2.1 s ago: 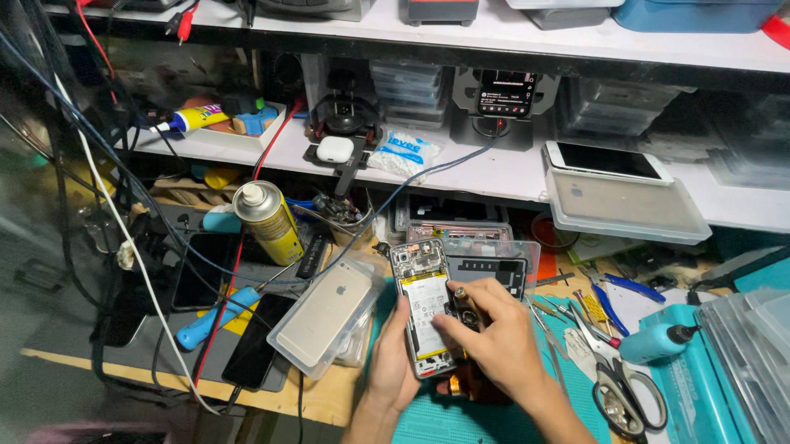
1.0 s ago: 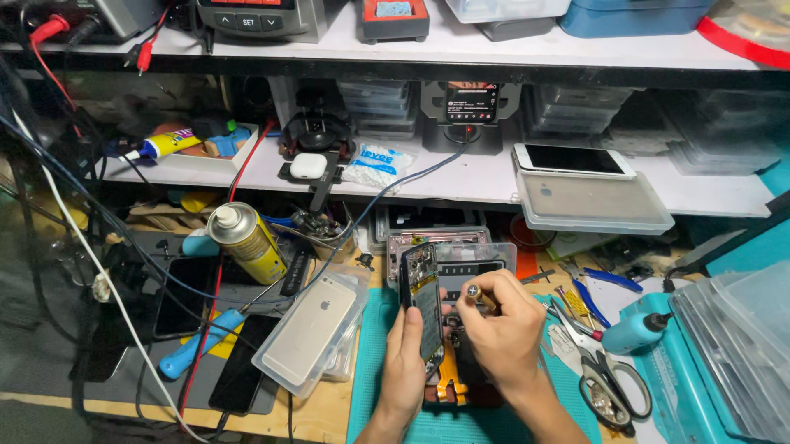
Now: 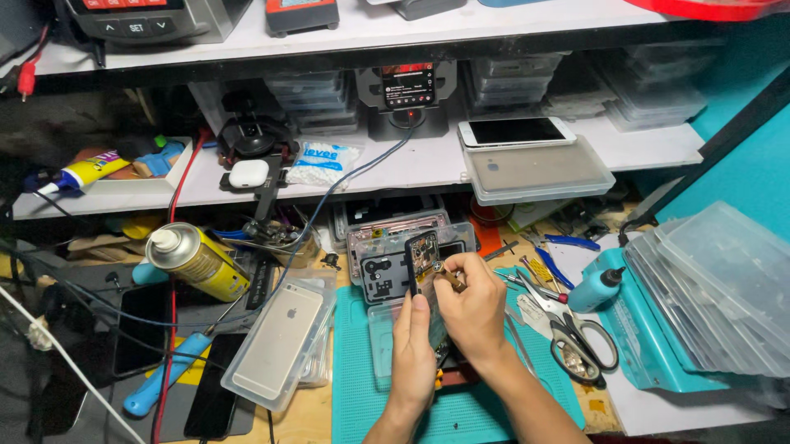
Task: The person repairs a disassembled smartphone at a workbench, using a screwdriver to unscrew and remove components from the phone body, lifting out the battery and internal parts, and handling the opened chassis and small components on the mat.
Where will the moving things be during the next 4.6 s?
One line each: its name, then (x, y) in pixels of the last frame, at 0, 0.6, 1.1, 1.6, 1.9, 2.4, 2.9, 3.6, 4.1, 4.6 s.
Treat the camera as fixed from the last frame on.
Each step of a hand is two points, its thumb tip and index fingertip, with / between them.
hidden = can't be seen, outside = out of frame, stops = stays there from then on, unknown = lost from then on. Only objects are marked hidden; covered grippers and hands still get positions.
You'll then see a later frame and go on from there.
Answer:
opened smartphone chassis: (426, 290) (428, 288) (427, 286) (403, 291) (386, 290) (310, 308) (258, 342) (338, 308) (335, 311) (352, 303)
white phone battery with yellow edges: (434, 314) (438, 312) (438, 310) (432, 299) (420, 292) (403, 285) (296, 301) (291, 317) stops
brass precision screwdriver: (449, 279) (453, 280) (454, 278) (460, 267) (451, 262) (437, 265) (325, 292) (470, 298) (417, 318) (474, 304)
orange flex cable: (438, 376) (438, 376) (438, 376) (438, 376) (438, 376) (438, 376) (438, 376) (438, 376) (404, 332) (449, 328)
left hand: (416, 297)/(437, 277) (424, 297)/(439, 273) (423, 296)/(437, 270) (424, 298)/(423, 277) (418, 303)/(408, 274) (315, 304)/(318, 275) (261, 341)/(258, 306) (343, 304)/(348, 276) (335, 305)/(342, 279) (336, 297)/(363, 272)
right hand: (443, 274)/(450, 268) (447, 273)/(454, 268) (445, 271)/(453, 266) (451, 264)/(463, 256) (434, 272)/(439, 254) (422, 273)/(424, 270) (320, 305)/(313, 293) (457, 313)/(459, 307) (410, 341)/(429, 330) (455, 306)/(473, 320)

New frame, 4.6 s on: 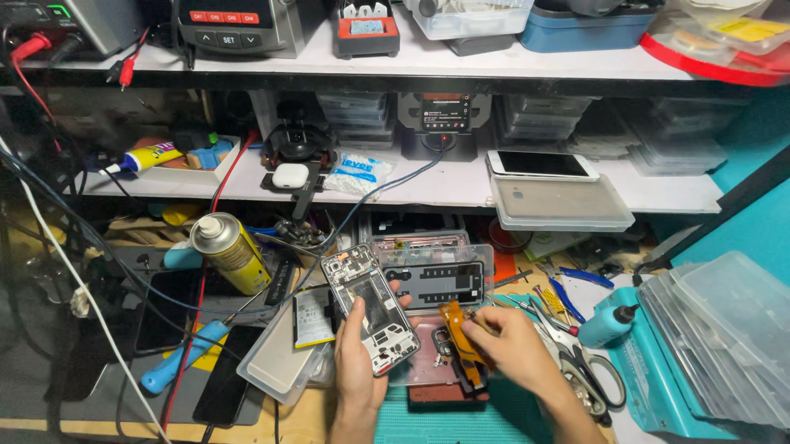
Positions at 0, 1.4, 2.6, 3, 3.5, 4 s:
opened smartphone chassis: (370, 308) (438, 314) (435, 319) (433, 322) (442, 336) (445, 337)
brass precision screwdriver: (484, 324) (497, 300) (476, 313) (475, 320) (480, 296) (479, 298)
orange flex cable: (462, 340) (455, 309) (438, 327) (436, 330) (441, 339) (438, 342)
left hand: (356, 300)/(383, 280) (421, 309)/(437, 292) (427, 313)/(429, 299) (425, 314)/(426, 302) (435, 326)/(439, 304) (437, 328)/(440, 310)
right hand: (466, 324)/(482, 341) (471, 310)/(472, 299) (452, 322)/(454, 321) (452, 324)/(464, 329) (456, 306)/(454, 304) (453, 308)/(448, 301)

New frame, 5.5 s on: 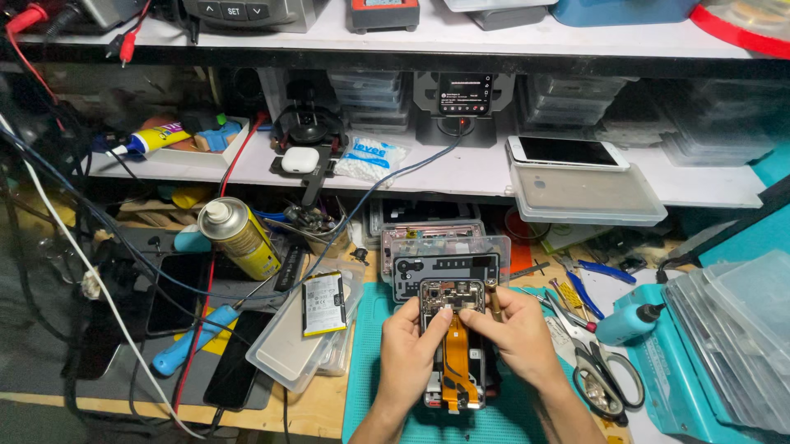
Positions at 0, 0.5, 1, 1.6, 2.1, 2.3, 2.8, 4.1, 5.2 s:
opened smartphone chassis: (453, 342) (453, 340) (450, 340) (451, 343) (454, 342) (453, 341) (449, 335) (426, 295) (423, 294)
brass precision screwdriver: (495, 302) (496, 300) (493, 302) (490, 303) (491, 304) (490, 303) (483, 305) stops
orange flex cable: (457, 358) (458, 355) (453, 354) (456, 358) (459, 356) (457, 356) (454, 346) (431, 296) (429, 299)
left hand: (448, 312)/(453, 304) (448, 308)/(453, 300) (445, 309)/(447, 304) (453, 312)/(451, 297) (451, 318)/(449, 297) (448, 317)/(447, 300) (449, 326)/(438, 289) (438, 324)/(432, 296) (437, 332)/(432, 304)
right hand: (466, 314)/(460, 305) (468, 310)/(461, 301) (469, 314)/(461, 302) (465, 310)/(459, 304) (462, 318)/(457, 302) (461, 315)/(455, 303) (457, 318)/(453, 303) (448, 323)/(447, 308) (454, 324)/(462, 323)

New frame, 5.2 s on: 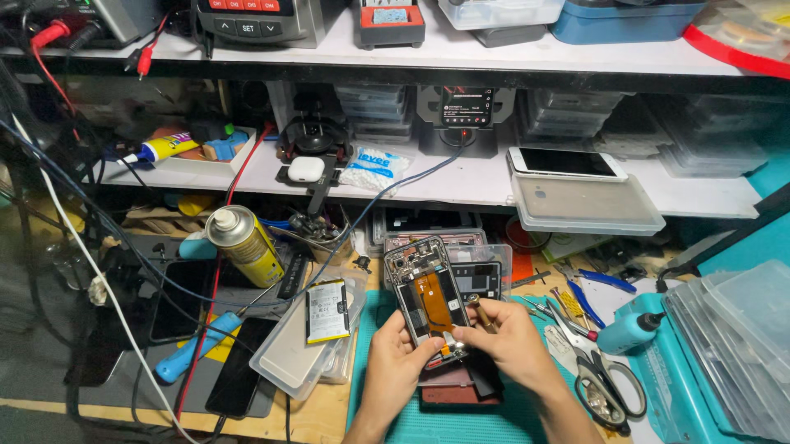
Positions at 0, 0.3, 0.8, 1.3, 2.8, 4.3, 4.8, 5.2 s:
opened smartphone chassis: (427, 302) (419, 298) (373, 285) (368, 287) (364, 287) (384, 289) stops
brass precision screwdriver: (483, 316) (481, 315) (489, 304) (508, 316) (481, 326) (464, 330) (467, 334) (480, 329)
orange flex cable: (433, 307) (425, 302) (378, 288) (375, 290) (371, 289) (389, 291) stops
small circuit board: hidden hidden (458, 357) (458, 357) (458, 357) (460, 348) (459, 350) (464, 338)
black motherboard cover plate: (483, 375) (483, 375) (483, 375) (483, 375) (467, 346) hidden hidden hidden
left hand: (441, 340)/(436, 311) (428, 324)/(427, 308) (388, 309)/(384, 292) (384, 310)/(382, 292) (380, 311)/(379, 294) (388, 314)/(388, 288) (382, 311)/(384, 282) (381, 310)/(382, 281)
right hand: (457, 332)/(465, 331) (456, 326)/(460, 325) (473, 309)/(465, 304) (487, 317)/(486, 312) (465, 358)/(481, 324) (461, 359)/(469, 332) (459, 362)/(466, 330) (476, 333)/(474, 324)

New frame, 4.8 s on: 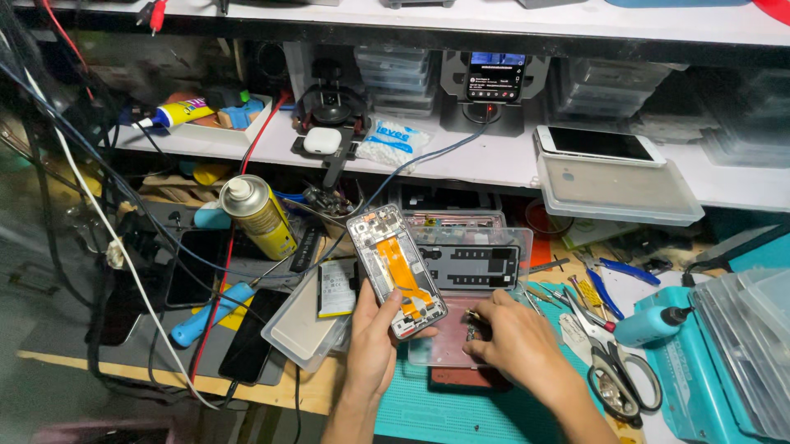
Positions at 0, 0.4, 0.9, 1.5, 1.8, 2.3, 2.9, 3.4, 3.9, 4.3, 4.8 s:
opened smartphone chassis: (396, 271) (395, 272) (388, 277) (411, 279) (421, 280) (425, 281) (418, 277) (416, 277) (413, 275) (413, 283) (409, 281)
brass precision screwdriver: (479, 319) (493, 315) (500, 313) (515, 301) (510, 301) (503, 305) (498, 317) (533, 301) (515, 323) (491, 322) (477, 313)
orange flex cable: (401, 274) (400, 274) (393, 280) (414, 280) (423, 281) (428, 282) (421, 277) (418, 279) (414, 277) stops
small circuit board: (470, 334) (476, 323) (466, 314) (477, 315) (467, 315) (456, 328) (456, 318) (496, 299) (474, 325) (451, 332) (442, 328)
left hand: (394, 291)/(398, 262) (393, 290)/(395, 261) (390, 294)/(354, 251) (442, 333)/(432, 294) (451, 332)/(446, 310) (446, 321)/(452, 320) (449, 310)/(451, 306) (449, 328)/(432, 283) (444, 317)/(433, 287) (438, 313)/(438, 305) (437, 315)/(434, 294)
right hand: (470, 346)/(478, 315) (489, 318)/(487, 309) (491, 317)/(485, 303) (497, 312)/(492, 302) (491, 311)/(481, 304) (482, 314)/(477, 291) (468, 326)/(481, 321) (504, 313)/(507, 306) (498, 332)/(492, 323) (483, 333)/(473, 322) (469, 323)/(462, 313)

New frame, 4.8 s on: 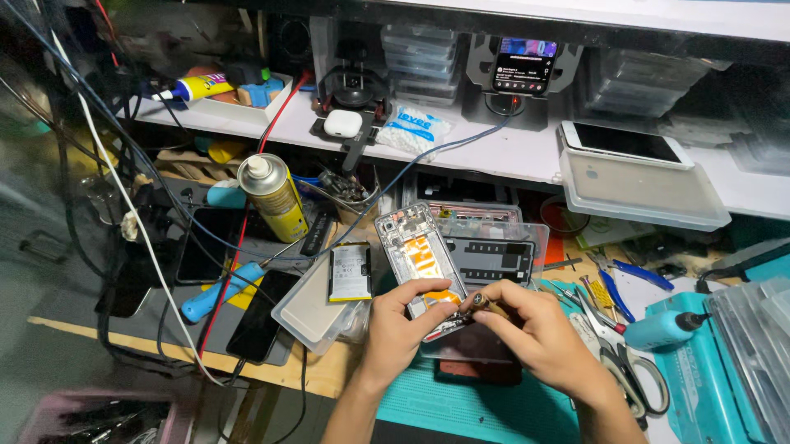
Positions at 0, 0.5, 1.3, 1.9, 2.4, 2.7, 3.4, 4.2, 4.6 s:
opened smartphone chassis: (423, 271) (428, 269) (433, 275) (436, 278) (434, 276) (434, 276) (439, 278) stops
brass precision screwdriver: (491, 307) (495, 310) (487, 321) (490, 324) (492, 330) (489, 326) (542, 301) (523, 303) (565, 307)
orange flex cable: (426, 271) (432, 271) (436, 275) (438, 277) stops
small circuit board: (454, 319) (450, 323) (448, 331) (451, 334) (450, 333) (450, 333) (457, 335) stops
left hand: (450, 307)/(448, 286) (450, 307)/(450, 281) (453, 315)/(453, 290) (455, 317)/(456, 293) (453, 313)/(454, 290) (453, 314)/(455, 291) (459, 321)/(457, 291) (465, 327)/(464, 295) (460, 319)/(459, 292)
right hand: (483, 316)/(476, 306) (479, 318)/(477, 312) (481, 330)/(471, 317) (484, 333)/(476, 322) (488, 335)/(468, 320) (485, 332)/(474, 318) (574, 276)/(538, 294) (552, 281)/(514, 298) (569, 295)/(544, 309)

